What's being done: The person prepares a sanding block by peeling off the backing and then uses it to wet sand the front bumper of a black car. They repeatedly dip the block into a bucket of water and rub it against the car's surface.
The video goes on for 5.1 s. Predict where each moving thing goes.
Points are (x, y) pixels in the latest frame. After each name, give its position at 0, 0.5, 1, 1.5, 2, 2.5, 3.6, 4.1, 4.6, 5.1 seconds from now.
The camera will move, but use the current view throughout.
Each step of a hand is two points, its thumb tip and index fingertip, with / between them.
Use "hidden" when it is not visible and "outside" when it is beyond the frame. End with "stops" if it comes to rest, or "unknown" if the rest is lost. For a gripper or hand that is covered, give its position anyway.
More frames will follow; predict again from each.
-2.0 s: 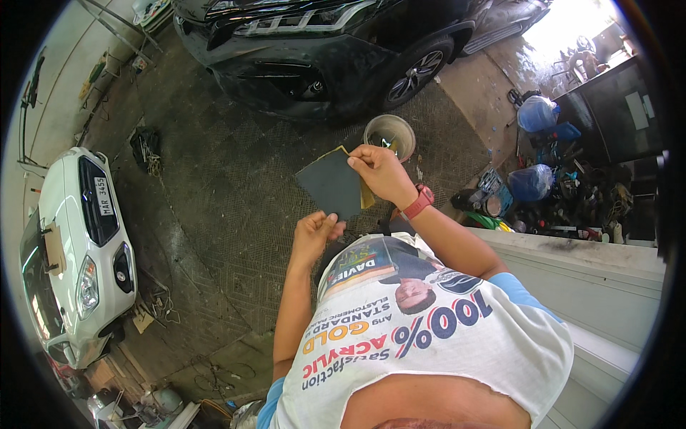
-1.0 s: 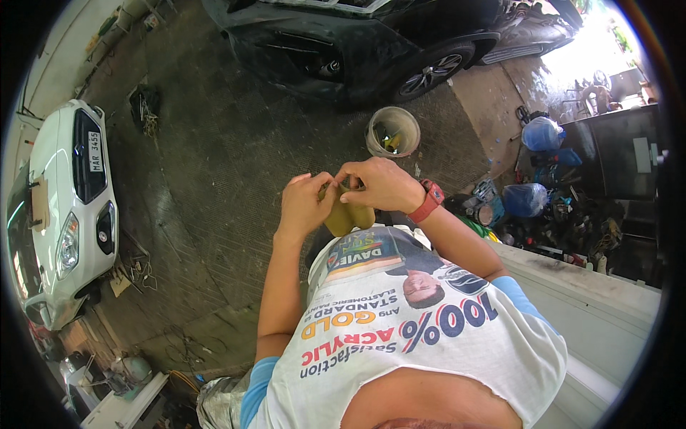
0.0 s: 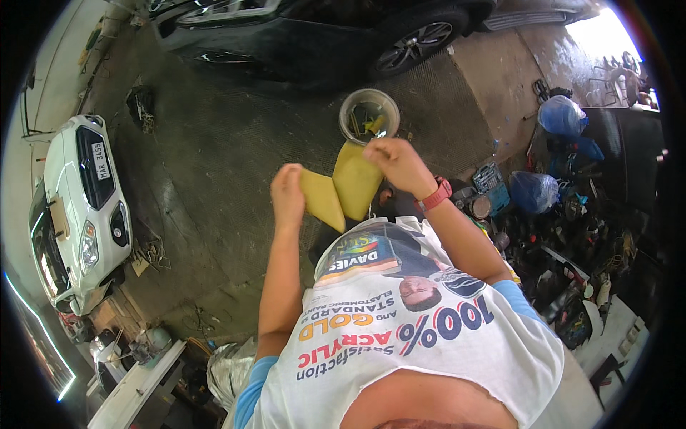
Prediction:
grey sandpaper piece with yellow backing: (322, 198) (348, 242) (351, 268) (337, 153) (341, 106) (338, 102) (348, 117) (349, 117) (347, 118) (343, 119)
grey sandpaper piece with yellow backing: (358, 179) (385, 129) (376, 114) (376, 114) (376, 114) hidden hidden hidden hidden hidden
translucent white plastic bucket: (369, 117) (369, 117) (369, 117) (369, 117) (367, 117) (352, 123) stops
left hand: (293, 168)/(301, 172) (323, 242)/(329, 244) (333, 264)/(344, 266) (314, 152)/(318, 157) (326, 111)/(329, 112) (329, 110)/(329, 103) (339, 117)/(337, 110) (335, 114)/(340, 109) (346, 120)/(344, 112) (337, 114)/(343, 107)
right hand: (371, 152)/(370, 154) (403, 127)/(401, 135) (432, 233)/(432, 227) (369, 162)/(368, 145) (358, 146)/(362, 141) (348, 113)/(343, 116) (357, 112)/(358, 111) (357, 112)/(358, 104) (354, 115)/(355, 111) (350, 115)/(352, 112)

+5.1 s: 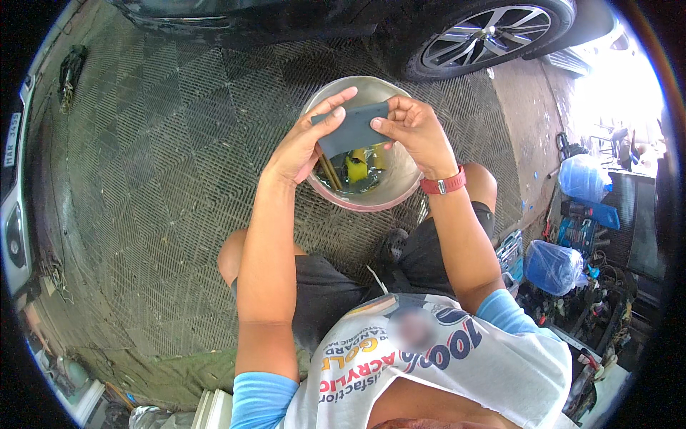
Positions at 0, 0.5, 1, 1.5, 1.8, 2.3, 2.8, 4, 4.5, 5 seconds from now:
grey sandpaper piece with yellow backing: (352, 129) (332, 122) (331, 133) (326, 129) (311, 133) (318, 129) (319, 131) outside hidden hidden
yellow and dark grey cloth: (357, 168) (357, 168) (371, 151) (394, 119) (341, 134) outside hidden (370, 132) (373, 147) (375, 140)
left hand: (345, 111)/(355, 98) (332, 111)/(337, 101) (353, 152)/(354, 140) (340, 147)/(341, 124) (336, 156)/(330, 134) (334, 153)/(333, 137) (334, 153)/(335, 138) unknown
right hand: (373, 122)/(375, 115) (347, 121)/(348, 135) (333, 171)/(341, 163) (402, 91)/(392, 99) (326, 129)/(329, 109) outside unknown

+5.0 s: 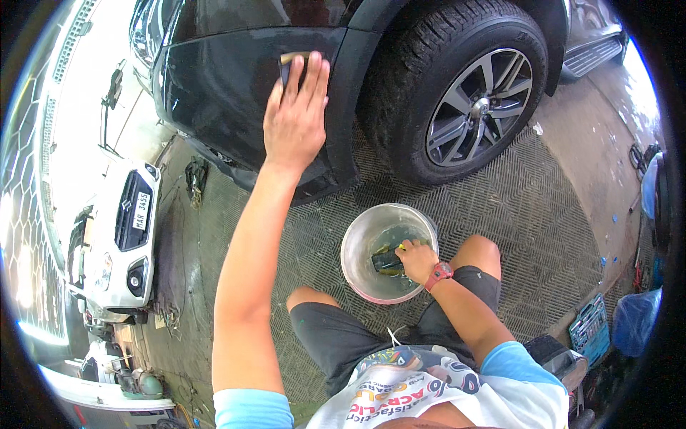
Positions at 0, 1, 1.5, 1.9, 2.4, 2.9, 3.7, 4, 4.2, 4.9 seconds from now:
grey sandpaper piece with yellow backing: (296, 69) (315, 40) (285, 45) (294, 186) (379, 259) (310, 76) (274, 72) (262, 68) (219, 72) (192, 78)
yellow and dark grey cloth: (403, 249) (402, 245) (400, 244) (404, 259) (408, 279) stops
left hand: (324, 99)/(326, 63) (325, 76)/(342, 39) (303, 73)/(309, 40) (288, 171)/(296, 150) (373, 256)/(371, 251) (377, 265)/(374, 266) stops
right hand: (409, 262)/(401, 253) (406, 257)/(399, 250) (404, 256)/(396, 247) (397, 270)/(392, 248) (385, 253)/(383, 234) (331, 67)/(281, 48) (288, 74)/(246, 40) (276, 70)/(235, 38) (240, 66)/(201, 43) (211, 69)/(187, 44)

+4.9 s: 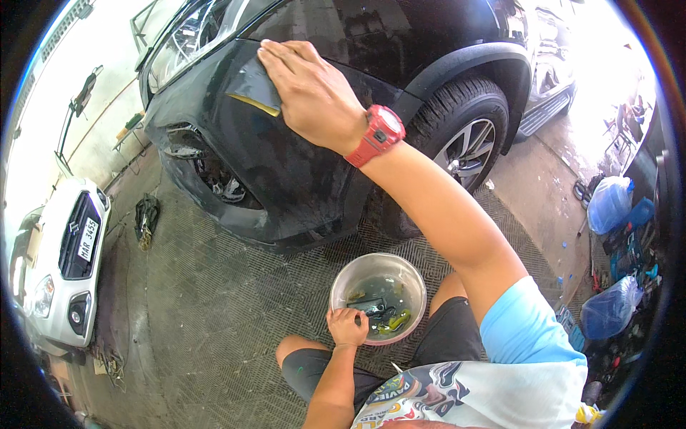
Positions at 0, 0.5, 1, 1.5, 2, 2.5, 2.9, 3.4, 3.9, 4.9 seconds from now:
grey sandpaper piece with yellow backing: (256, 87) (347, 116) (404, 179) (386, 305) (371, 292) (341, 276) (264, 85) (318, 117) (314, 144) (346, 109)
left hand: (362, 313)/(358, 315) (361, 313)/(357, 315) (362, 313)/(359, 315) (376, 312)/(372, 314) (371, 310)/(360, 310) (337, 277)/(328, 259) (309, 93)/(288, 50) (339, 146)/(349, 116) (327, 170)/(341, 143) (365, 140)/(373, 108)
right hand: (282, 86)/(266, 49) (364, 121)/(349, 83) (401, 182)/(399, 145) (389, 299)/(389, 303) (365, 280)/(374, 281) (376, 285)/(382, 264) (382, 301)/(389, 292) (384, 298)/(393, 294) (380, 296)/(388, 295) (386, 291)/(391, 291)

